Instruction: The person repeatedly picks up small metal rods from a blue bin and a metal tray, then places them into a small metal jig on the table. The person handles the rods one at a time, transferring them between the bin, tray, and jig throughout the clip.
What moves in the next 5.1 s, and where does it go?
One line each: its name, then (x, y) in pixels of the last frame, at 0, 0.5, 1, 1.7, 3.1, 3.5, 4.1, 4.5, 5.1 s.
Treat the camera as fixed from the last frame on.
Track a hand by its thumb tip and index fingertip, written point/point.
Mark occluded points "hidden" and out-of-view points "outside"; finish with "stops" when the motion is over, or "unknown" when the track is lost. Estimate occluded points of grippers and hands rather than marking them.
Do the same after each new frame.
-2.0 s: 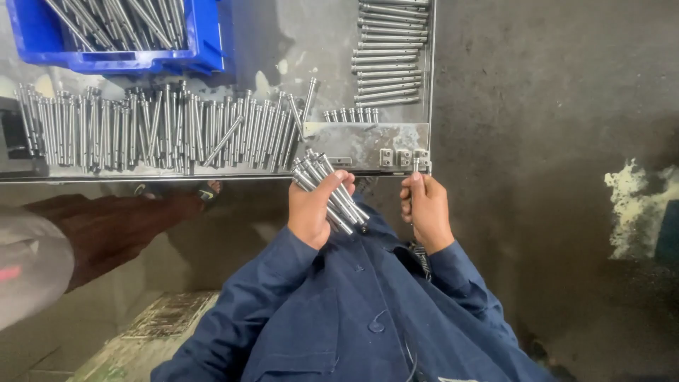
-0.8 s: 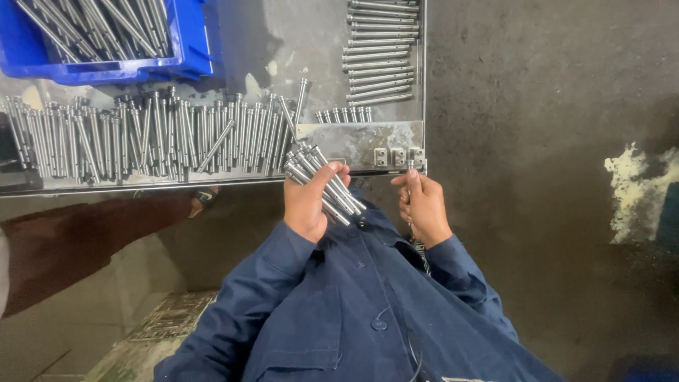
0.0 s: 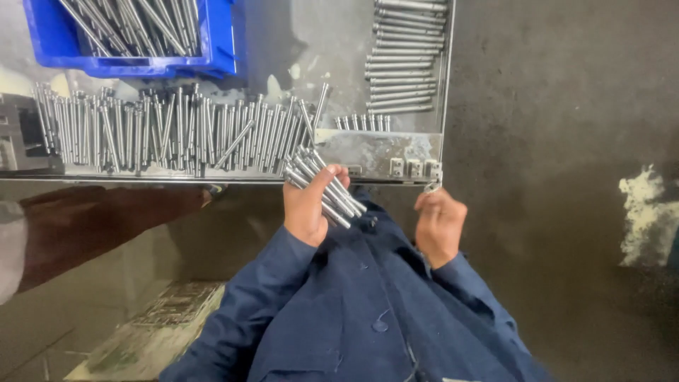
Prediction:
bundle of steel rods: (323, 187) (328, 184) (314, 185) (281, 190) (341, 191) (334, 190) (334, 183) (320, 180) (351, 180)
steel rod with head: (429, 199) (425, 191) (438, 144) hidden hidden hidden hidden hidden hidden
steel rod with head: hidden hidden hidden hidden (415, 185) (417, 192) (406, 130) (463, 92) (422, 30)
left hand: (337, 168)/(323, 163) (342, 164)/(325, 157) (325, 167)/(311, 161) (277, 162)/(268, 165) (355, 175)/(343, 164) (348, 171)/(336, 165) (341, 161)/(329, 160) (331, 156)/(319, 158) (381, 170)/(367, 168)
right hand: (434, 190)/(414, 208) (435, 182)/(411, 192) (424, 141)/(417, 143) (121, 13)/outside (422, 183)/(400, 188) (433, 176)/(416, 207) (394, 128)/(398, 122) (442, 88)/(432, 86) (390, 164)/(391, 159)

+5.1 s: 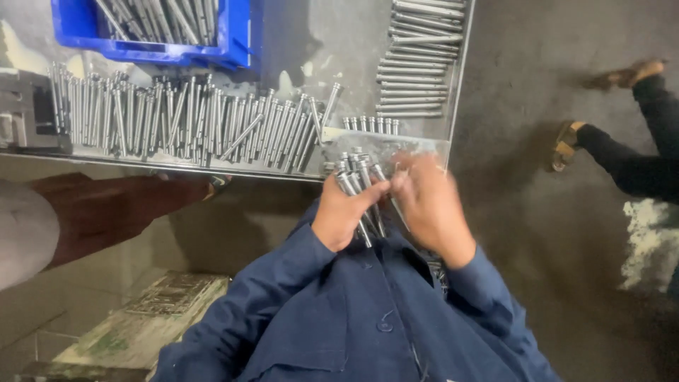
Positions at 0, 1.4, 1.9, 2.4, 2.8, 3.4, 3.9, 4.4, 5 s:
bundle of steel rods: (360, 191) (367, 168) (372, 168) (367, 170) (368, 168) (370, 171) (322, 194) (311, 202) (360, 204)
steel rod with head: (393, 198) (444, 198) (443, 194) (433, 197) (435, 195) (473, 170) (441, 175) (488, 155) (444, 50)
left hand: (390, 183)/(376, 179) (359, 187)/(362, 155) (360, 184)/(365, 148) (356, 180)/(360, 146) (354, 180)/(360, 146) (358, 191)/(360, 164) (348, 178)/(334, 172) (336, 184)/(323, 177) (399, 190)/(385, 179)
right hand: (400, 178)/(401, 173) (448, 184)/(423, 202) (445, 185)/(432, 201) (437, 192)/(422, 204) (435, 191)/(424, 203) (465, 180)/(449, 177) (428, 175)/(433, 164) (470, 148)/(462, 145) (399, 189)/(396, 166)

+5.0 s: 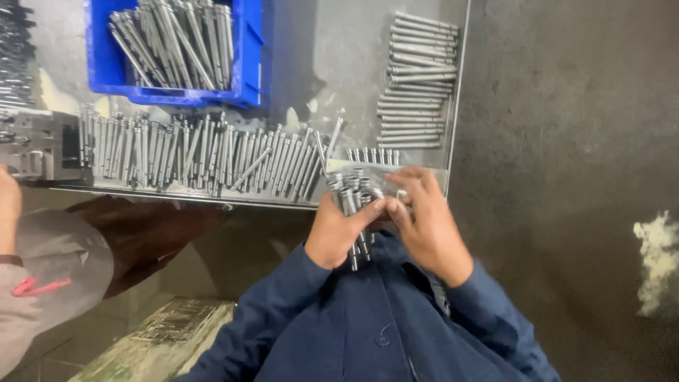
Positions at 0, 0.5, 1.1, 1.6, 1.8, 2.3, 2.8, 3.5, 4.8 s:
bundle of steel rods: (353, 212) (351, 216) (329, 223) (332, 216) (321, 215) (316, 222) (377, 220) (347, 213) (334, 202)
steel rod with head: (382, 198) (431, 219) (444, 230) (432, 172) (410, 171) (420, 48) hidden hidden hidden
steel rod with head: hidden hidden hidden hidden hidden hidden (410, 212) (452, 229) (421, 68)
left hand: (390, 198)/(377, 189) (374, 199)/(367, 197) (355, 206)/(345, 202) (350, 196)/(343, 191) (334, 196)/(326, 193) (336, 201)/(323, 199) (408, 212)/(396, 199) (363, 195)/(350, 186) (345, 185)/(335, 179)
right hand: (389, 198)/(387, 176) (434, 216)/(415, 218) (457, 216)/(430, 243) (424, 173)/(438, 166) (407, 174)/(410, 172) (418, 52)/(417, 48) (416, 211)/(396, 217) (447, 218)/(430, 233) (431, 71)/(433, 65)

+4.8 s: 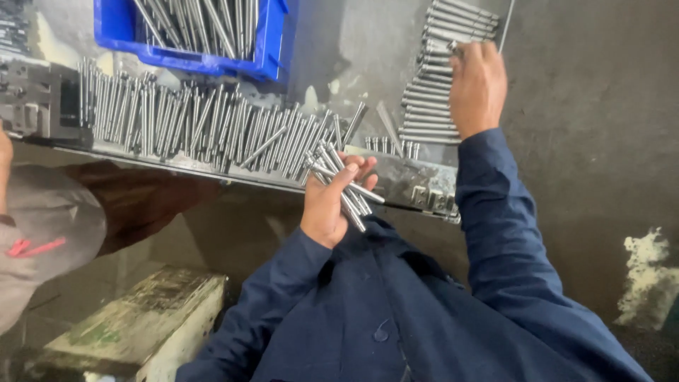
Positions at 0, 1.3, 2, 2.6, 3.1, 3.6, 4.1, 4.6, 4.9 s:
bundle of steel rods: (342, 184) (338, 192) (335, 190) (319, 182) (323, 177) (374, 206) (372, 204) (364, 205) (379, 179)
steel rod with head: (454, 49) (466, 82) stops
steel rod with head: hidden (453, 218) (482, 178) (421, 169) (422, 78) (448, 83) stops
steel rod with head: hidden hidden hidden hidden hidden (417, 194) (447, 214) (450, 222) (455, 220)
left hand: (355, 167)/(345, 160) (351, 176)/(340, 165) (348, 172)/(338, 164) (328, 163)/(316, 160) (336, 167)/(327, 154) (406, 206)/(395, 186) (401, 195)/(387, 183) (383, 191)/(378, 182) (380, 193)/(378, 170)
right hand: (457, 58)/(461, 51) (457, 219)/(437, 218) (476, 177)/(483, 173) (415, 171)/(419, 167) (416, 78)/(422, 75) (402, 201)/(399, 188) (456, 214)/(432, 212) (457, 209)/(429, 217) (463, 203)/(435, 215)

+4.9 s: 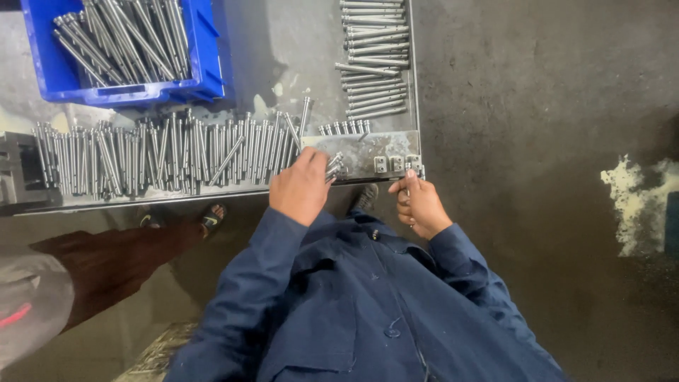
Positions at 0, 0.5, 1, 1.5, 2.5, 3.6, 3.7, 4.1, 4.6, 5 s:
bundle of steel rods: (328, 170) (341, 167) (343, 168) (342, 169) (334, 174) (292, 190) (293, 191) (301, 192) (342, 185) (324, 190)
steel rod with head: (410, 189) (408, 185) (410, 184) (408, 181) (362, 143) (371, 50) (370, 51) hidden hidden hidden
steel rod with head: hidden hidden hidden hidden hidden hidden hidden hidden (374, 174) (395, 186)
left hand: (332, 182)/(325, 162) (328, 172)/(327, 165) (327, 169)/(328, 165) (326, 168)/(325, 171) (322, 178)/(324, 169) (302, 168)/(297, 166) (303, 171)/(299, 168) (310, 177)/(301, 165) (359, 181)/(356, 162) (333, 179)/(328, 170)
right hand: (412, 171)/(391, 190) (409, 170)/(393, 189) (409, 179)/(400, 191) (403, 181)/(401, 199) (357, 148)/(356, 140) (363, 77)/(365, 66) (364, 74)/(368, 68) (372, 63)/(379, 58) (368, 161)/(356, 156) (399, 183)/(383, 186)

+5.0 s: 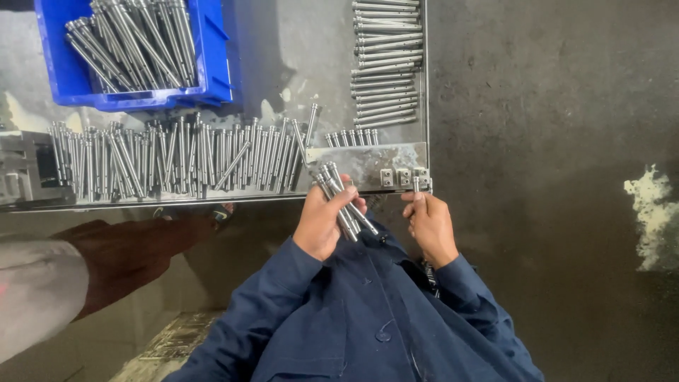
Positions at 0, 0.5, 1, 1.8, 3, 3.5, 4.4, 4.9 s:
bundle of steel rods: (344, 199) (344, 200) (342, 195) (351, 195) (348, 195) (263, 230) (265, 212) (319, 211)
steel rod with head: (416, 197) (418, 205) (430, 202) (417, 208) (400, 188) (143, 44) hidden hidden
left hand: (353, 190)/(348, 179) (354, 192)/(352, 174) (340, 213)/(341, 182) (337, 196)/(339, 189) (339, 207)/(341, 181) (266, 206)/(268, 205) (267, 201)/(265, 196) (340, 205)/(341, 195)
right hand: (421, 194)/(404, 197) (419, 185)/(399, 205) (439, 192)/(414, 209) (427, 193)/(404, 223) (386, 198)/(393, 204) (134, 39)/(156, 36) (199, 114)/(212, 109) (353, 197)/(340, 194)

